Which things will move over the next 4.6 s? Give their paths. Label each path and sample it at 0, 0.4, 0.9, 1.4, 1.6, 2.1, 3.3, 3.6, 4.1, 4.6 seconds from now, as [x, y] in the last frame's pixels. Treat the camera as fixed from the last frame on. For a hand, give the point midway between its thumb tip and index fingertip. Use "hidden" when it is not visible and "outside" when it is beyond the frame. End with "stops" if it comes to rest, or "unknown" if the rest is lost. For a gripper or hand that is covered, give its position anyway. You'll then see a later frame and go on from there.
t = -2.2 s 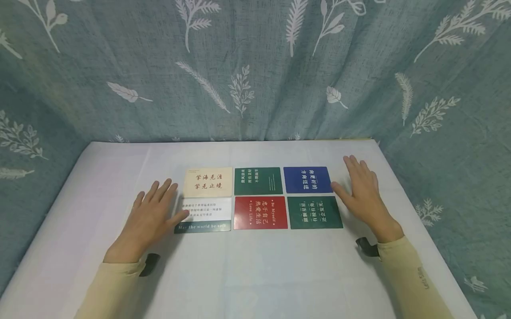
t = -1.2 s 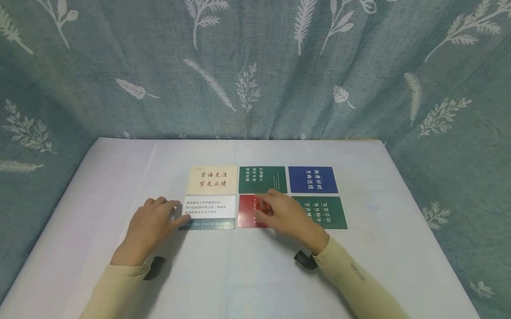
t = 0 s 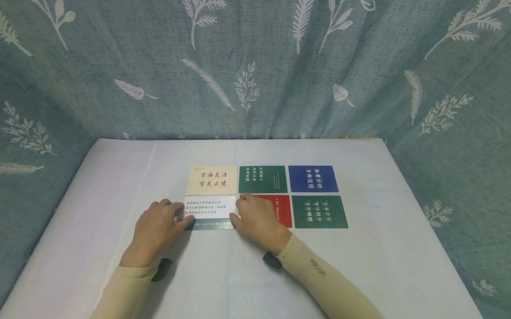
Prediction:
white postcard with teal stripe: [208, 213] [208, 213] [209, 212] [209, 212] [209, 212] [208, 212] [208, 197] [209, 199] stops
left hand: [181, 212] [181, 213] [183, 210] [184, 206] [184, 206] [183, 209] [176, 196] [178, 199] [178, 201] [181, 203]
right hand: [229, 210] [228, 213] [228, 212] [226, 208] [226, 208] [225, 208] [230, 196] [232, 196] stops

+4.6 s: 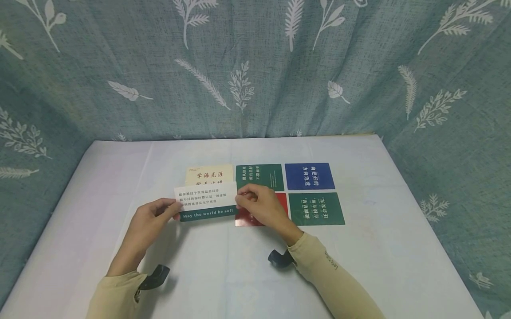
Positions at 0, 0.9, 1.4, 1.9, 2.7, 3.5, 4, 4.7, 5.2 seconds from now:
white postcard with teal stripe: [207, 202] [209, 200] [208, 201] [208, 202] [206, 201] [201, 196] [202, 203] [203, 212] [203, 212]
left hand: [176, 204] [177, 203] [175, 201] [176, 201] [174, 200] [167, 194] [170, 198] [173, 206] [174, 210]
right hand: [230, 197] [233, 190] [231, 192] [230, 196] [229, 195] [226, 192] [224, 202] [223, 213] [225, 212]

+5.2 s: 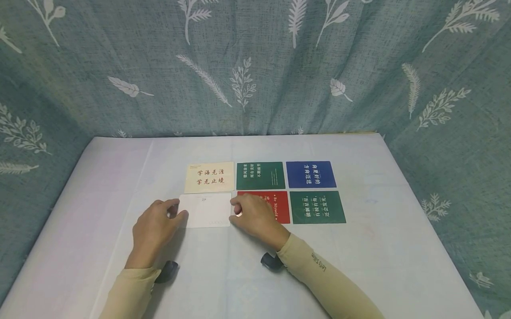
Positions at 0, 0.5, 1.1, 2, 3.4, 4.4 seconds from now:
left hand: [175, 207] [176, 207] [184, 202] [231, 209] [237, 211] [232, 195]
right hand: [226, 210] [226, 210] [242, 197] [280, 208] [282, 208] [282, 193]

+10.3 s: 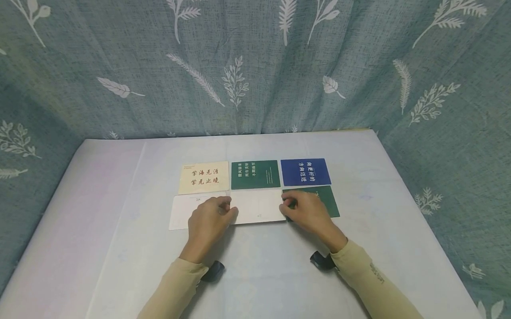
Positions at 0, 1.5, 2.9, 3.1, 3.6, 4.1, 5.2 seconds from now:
red postcard: [257, 206] [257, 207] [246, 206] stops
left hand: [227, 204] [225, 206] [282, 211] [282, 213] [283, 213] [283, 207] [282, 198]
right hand: [275, 202] [274, 202] [327, 199] [328, 200] [324, 201] [328, 199] [329, 192]

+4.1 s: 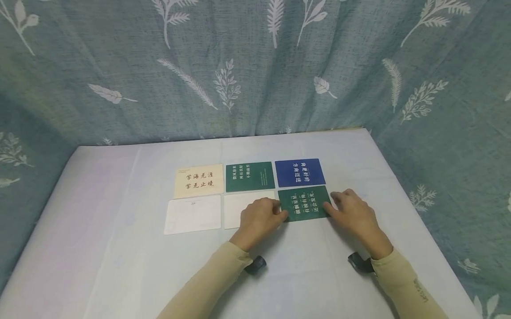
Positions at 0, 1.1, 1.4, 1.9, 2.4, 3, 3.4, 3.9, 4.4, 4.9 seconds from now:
left hand: [277, 209] [276, 199] [275, 195] [274, 196] [274, 201] [272, 200] [272, 199] stops
right hand: [322, 199] [323, 192] [327, 188] [327, 190] [324, 196] stops

